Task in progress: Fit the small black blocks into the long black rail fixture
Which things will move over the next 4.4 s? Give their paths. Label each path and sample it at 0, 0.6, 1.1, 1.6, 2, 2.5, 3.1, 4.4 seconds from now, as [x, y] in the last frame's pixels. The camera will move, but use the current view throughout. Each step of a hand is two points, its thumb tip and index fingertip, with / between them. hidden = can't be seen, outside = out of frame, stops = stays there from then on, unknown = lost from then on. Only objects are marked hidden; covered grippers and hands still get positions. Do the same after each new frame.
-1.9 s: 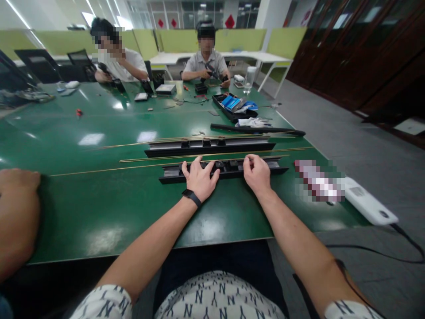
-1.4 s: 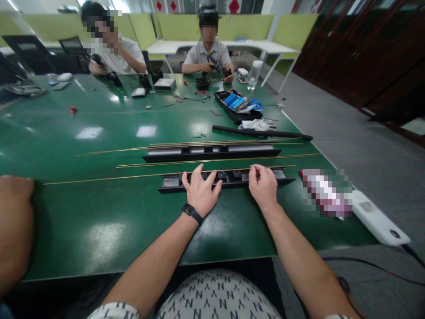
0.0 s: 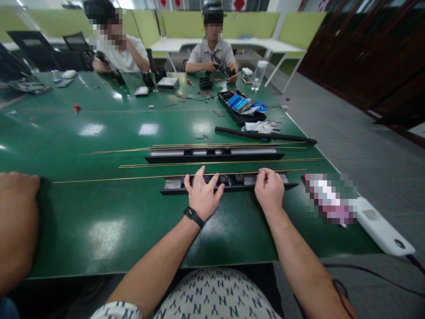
long thin brass rod: [179, 176] [174, 177] [181, 176] [183, 176] [182, 176] [183, 176] [183, 175] [169, 176]
right hand: [262, 172]/[258, 171] [261, 172]/[259, 171] [268, 171]/[267, 171] [272, 172]/[270, 170] [272, 172]/[269, 170] [271, 171]/[269, 171] [271, 171]/[269, 171] [256, 173]/[255, 171]

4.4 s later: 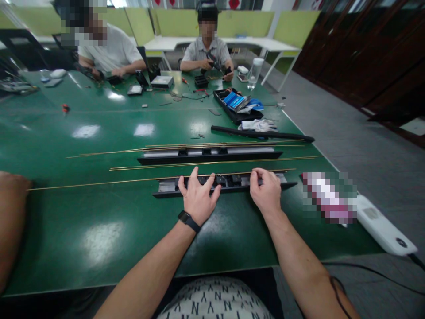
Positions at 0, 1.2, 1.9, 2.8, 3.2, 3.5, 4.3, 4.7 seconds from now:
long thin brass rod: [162, 179] [163, 178] [174, 179] [176, 178] [166, 179] [163, 178] [169, 179] [179, 178]
right hand: [253, 173]/[252, 172] [254, 173]/[252, 172] [267, 171]/[265, 170] [269, 172]/[265, 171] [259, 172]/[256, 171] [256, 173]/[253, 171] [261, 172]/[258, 171] [272, 172]/[269, 170]

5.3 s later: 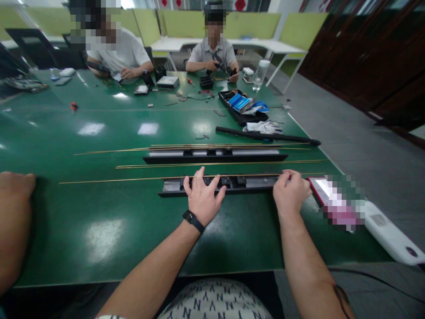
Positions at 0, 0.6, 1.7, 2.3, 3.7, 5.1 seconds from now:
long thin brass rod: [193, 177] [174, 179] [179, 177] [173, 178] [160, 178] [164, 178]
right hand: [286, 175]/[282, 172] [266, 175]/[262, 174] [262, 176]/[258, 175] [256, 177]/[253, 174] [258, 176]/[255, 173] [258, 176]/[257, 173]

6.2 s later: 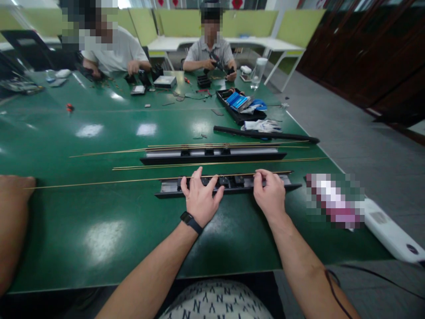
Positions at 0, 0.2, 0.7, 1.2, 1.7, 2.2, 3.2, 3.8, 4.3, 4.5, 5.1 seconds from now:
long thin brass rod: [161, 179] [167, 179] [175, 179] [172, 179] [163, 179] [162, 179] [181, 179] [166, 179] [161, 179] stops
right hand: [258, 175]/[255, 172] [268, 173]/[265, 172] [278, 172]/[275, 171] [276, 173]/[273, 172] [258, 174]/[256, 173] [260, 174]/[257, 173] [285, 173]/[280, 171] [266, 174]/[262, 174] [260, 175]/[257, 175] stops

